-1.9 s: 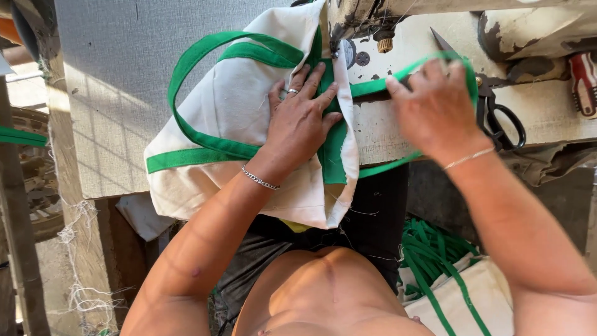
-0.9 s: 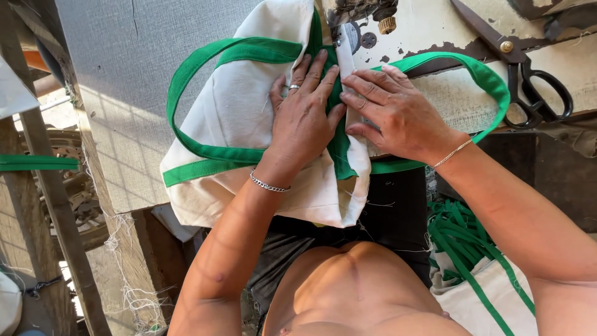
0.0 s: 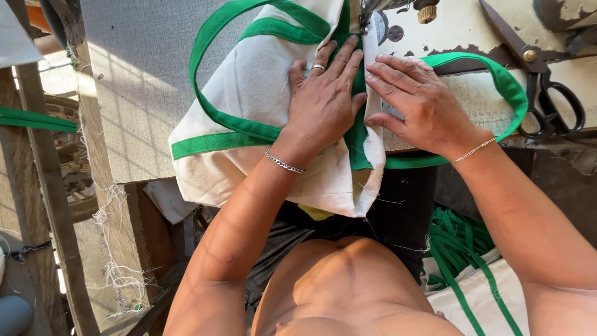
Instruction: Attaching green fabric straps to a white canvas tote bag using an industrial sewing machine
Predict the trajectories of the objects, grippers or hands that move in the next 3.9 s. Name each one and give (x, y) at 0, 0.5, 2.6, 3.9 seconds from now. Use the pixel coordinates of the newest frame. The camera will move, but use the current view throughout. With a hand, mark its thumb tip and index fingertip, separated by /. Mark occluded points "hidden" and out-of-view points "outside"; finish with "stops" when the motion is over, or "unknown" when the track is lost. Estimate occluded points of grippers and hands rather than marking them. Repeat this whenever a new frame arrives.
white canvas tote bag with green straps: (280, 96) (285, 98) (296, 91) (291, 99)
left hand: (363, 97)/(359, 51) (358, 87)/(362, 51) (365, 205)/(347, 203) (352, 167)/(345, 158)

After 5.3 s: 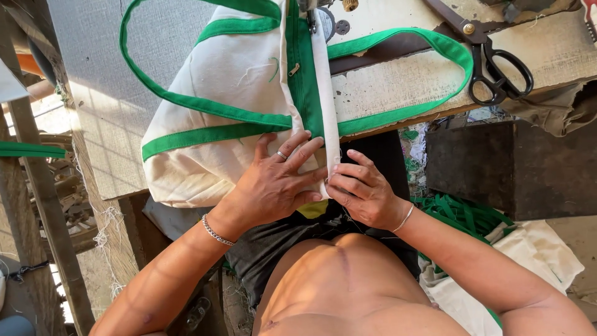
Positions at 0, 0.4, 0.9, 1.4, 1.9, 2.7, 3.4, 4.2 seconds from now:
white canvas tote bag with green straps: (250, 95) (257, 89) (258, 89) (262, 90) (262, 94) (259, 75) (259, 75) (241, 65)
left hand: (323, 199)/(330, 172) (325, 231)/(330, 185) (342, 199)/(328, 176) (330, 151)/(333, 128) (337, 156)/(340, 128) (322, 148)/(330, 123) (319, 151)/(327, 125) (199, 113)/(213, 121)
right hand: (329, 190)/(322, 190) (334, 191)/(329, 190) (337, 191)/(332, 190) (341, 187)/(338, 185) (349, 185)/(345, 182) (342, 172)/(336, 168) (342, 172)/(334, 168) (333, 175)/(326, 175)

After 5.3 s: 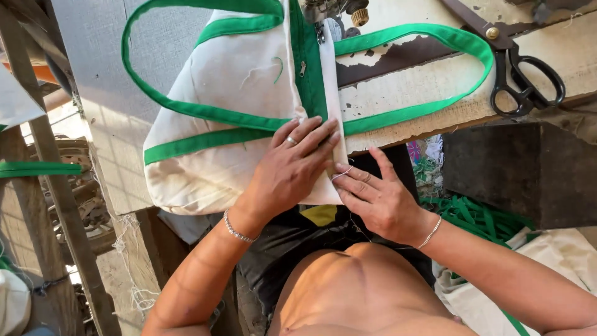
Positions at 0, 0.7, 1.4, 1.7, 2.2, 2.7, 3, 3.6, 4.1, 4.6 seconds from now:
white canvas tote bag with green straps: (250, 98) (253, 106) (261, 93) (257, 66) (252, 71) (250, 77) (254, 75) (258, 74) (259, 74) (253, 71)
left hand: (334, 161)/(342, 136) (327, 172)/(341, 145) (328, 164)/(345, 137) (325, 140)/(337, 112) (339, 171)/(320, 143) (341, 181)/(326, 176) (341, 172)/(339, 162) (367, 212)/(358, 211) (341, 169)/(348, 129) (330, 162)/(323, 109)
right hand: (347, 198)/(338, 195) (352, 201)/(342, 197) (358, 190)/(349, 186) (347, 166)/(344, 161) (343, 166)/(341, 160) (343, 166)/(337, 159) (341, 172)/(337, 167) (345, 166)/(342, 169) (346, 173)/(344, 168) (345, 170)/(347, 167)

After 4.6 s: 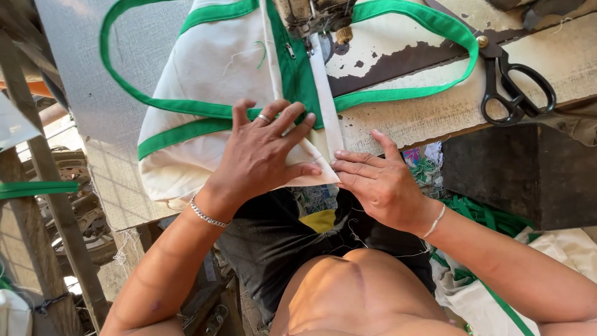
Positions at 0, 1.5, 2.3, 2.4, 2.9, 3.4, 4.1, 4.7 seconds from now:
white canvas tote bag with green straps: (241, 89) (236, 93) (223, 82) (235, 89) (228, 88) (220, 97) stops
left hand: (321, 175)/(312, 122) (307, 202)/(300, 162) (143, 128)/(112, 120) (164, 139)/(130, 134) (320, 148)/(320, 125) (320, 160)/(312, 143) (311, 145)/(303, 103) (319, 170)/(303, 141)

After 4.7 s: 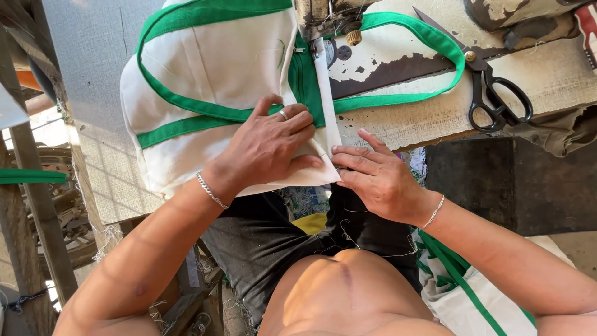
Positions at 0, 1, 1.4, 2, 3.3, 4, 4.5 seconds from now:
white canvas tote bag with green straps: (229, 89) (230, 86) (236, 84) (235, 61) (219, 23) (215, 26) (216, 13)
left hand: (323, 164)/(308, 136) (325, 182)/(328, 125) (329, 182)/(330, 128) (324, 161)/(325, 112) (321, 135)/(314, 98) (318, 131)/(317, 95) (319, 116)/(308, 96)
right hand: (334, 184)/(339, 179) (334, 183)/(336, 176) (340, 181)/(340, 176) (338, 162)/(337, 159) (326, 128)/(324, 124) (326, 126)/(322, 121) (324, 110)/(321, 104)

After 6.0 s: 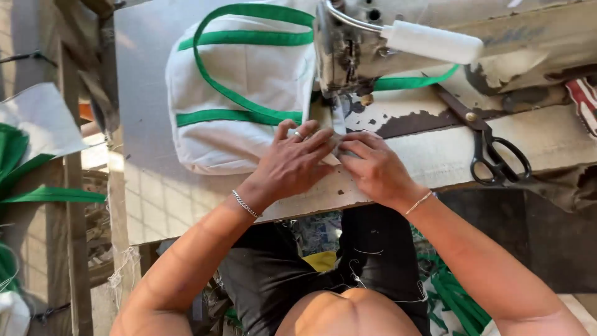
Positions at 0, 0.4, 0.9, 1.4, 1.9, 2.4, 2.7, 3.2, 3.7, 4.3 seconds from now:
left hand: (334, 171)/(334, 145) (340, 174)/(333, 142) (342, 177)/(334, 145) (340, 186)/(330, 155) (336, 166)/(328, 165) (337, 167)/(328, 167) (337, 161)/(327, 159) (338, 156)/(328, 154) (336, 152)/(326, 148) (331, 143)/(334, 143)
right hand: (340, 160)/(336, 158) (341, 158)/(342, 155) (340, 161)/(343, 159) (348, 158)/(341, 158) (336, 141)/(331, 119) (339, 143)/(333, 128) (338, 137)/(331, 124) (340, 131)/(335, 116) (339, 127)/(339, 113) (337, 129)/(331, 112)

